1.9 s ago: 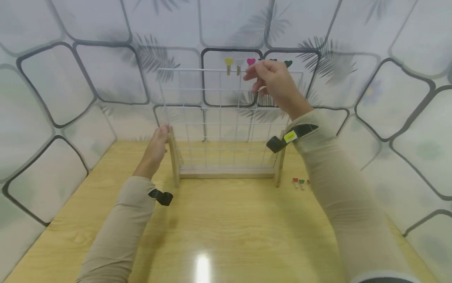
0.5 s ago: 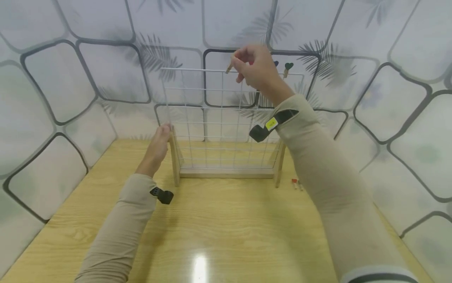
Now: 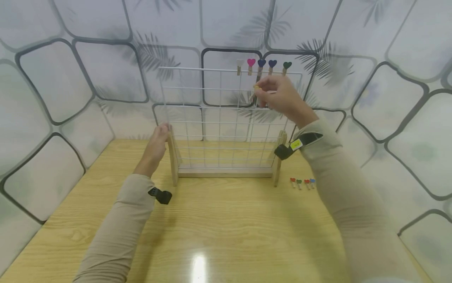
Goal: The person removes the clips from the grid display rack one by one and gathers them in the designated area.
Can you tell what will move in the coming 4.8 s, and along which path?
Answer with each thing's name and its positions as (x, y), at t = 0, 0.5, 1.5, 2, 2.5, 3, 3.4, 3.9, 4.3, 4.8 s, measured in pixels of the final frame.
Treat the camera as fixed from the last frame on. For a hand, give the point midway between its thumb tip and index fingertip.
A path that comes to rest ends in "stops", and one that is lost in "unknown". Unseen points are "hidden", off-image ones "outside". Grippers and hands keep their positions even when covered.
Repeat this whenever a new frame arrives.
yellow heart clip: (256, 88) (278, 115) (315, 154) (320, 173) (317, 181) stops
right hand: (254, 91) (277, 113) (314, 150) (317, 170) (315, 181) (317, 177) (310, 151) (289, 112) (266, 86) (244, 55)

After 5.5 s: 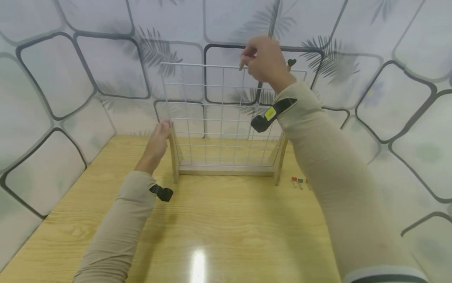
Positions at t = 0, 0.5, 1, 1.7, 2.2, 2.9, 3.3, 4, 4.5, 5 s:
white heart clip: (242, 64) (253, 76) (304, 102) (331, 143) (328, 170) (323, 184) stops
right hand: (243, 58) (253, 70) (305, 99) (330, 141) (327, 167) (323, 182) (324, 182) (317, 140) (299, 106) (281, 73)

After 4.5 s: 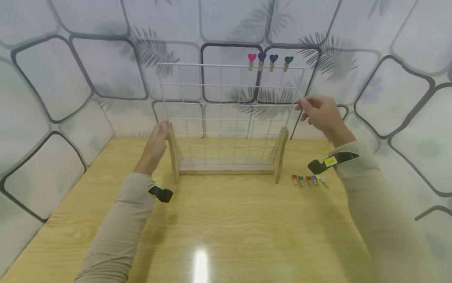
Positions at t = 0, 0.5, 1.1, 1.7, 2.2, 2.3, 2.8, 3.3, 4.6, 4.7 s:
pink heart clip: (251, 61) (251, 61) (251, 61) (251, 60) (253, 51) (255, 51) (289, 83) (313, 120) hidden hidden
right hand: (297, 103) (278, 70) (248, 51) (247, 61) (253, 50) (256, 50) (283, 84) (307, 119) (328, 174) (328, 176)

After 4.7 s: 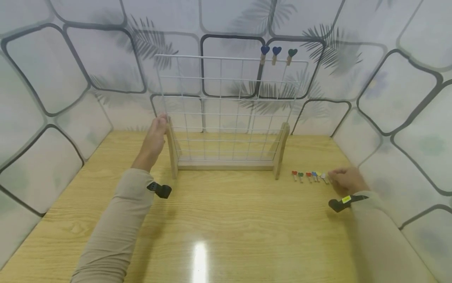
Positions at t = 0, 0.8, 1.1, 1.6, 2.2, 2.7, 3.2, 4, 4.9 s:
dark blue heart clip: (264, 53) (264, 53) (264, 53) (264, 53) (264, 53) (263, 54) (265, 54) (284, 96) (326, 141)
right hand: (329, 173) (330, 157) (323, 138) (306, 97) (287, 46) (261, 49) (265, 51) (284, 94) (323, 139)

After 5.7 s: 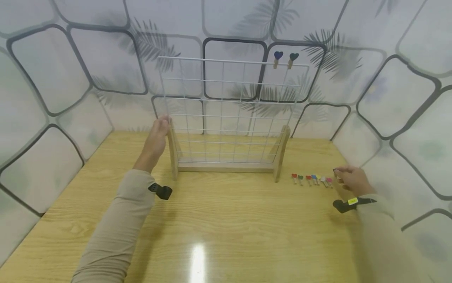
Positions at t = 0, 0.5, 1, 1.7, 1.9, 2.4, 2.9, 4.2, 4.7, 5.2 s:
dark blue heart clip: (335, 173) (334, 183) stops
dark blue heart clip: (278, 58) (278, 58) (278, 58) (278, 58) (278, 58) (278, 58) (278, 58) (302, 79) (307, 137) (307, 172)
right hand: (334, 170) (331, 180) unknown

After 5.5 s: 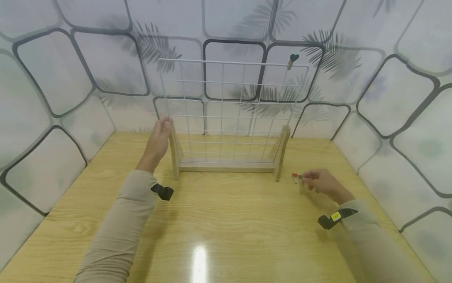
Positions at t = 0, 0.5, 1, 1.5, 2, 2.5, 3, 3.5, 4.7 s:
dark blue heart clip: (301, 182) (299, 193) stops
dark green heart clip: (293, 61) (293, 61) (293, 61) (293, 61) (293, 61) (289, 63) (294, 63) (297, 114) (307, 189)
right hand: (301, 179) (297, 190) (299, 180) (303, 129) (306, 70) (287, 56) (297, 55) (297, 110) (306, 185)

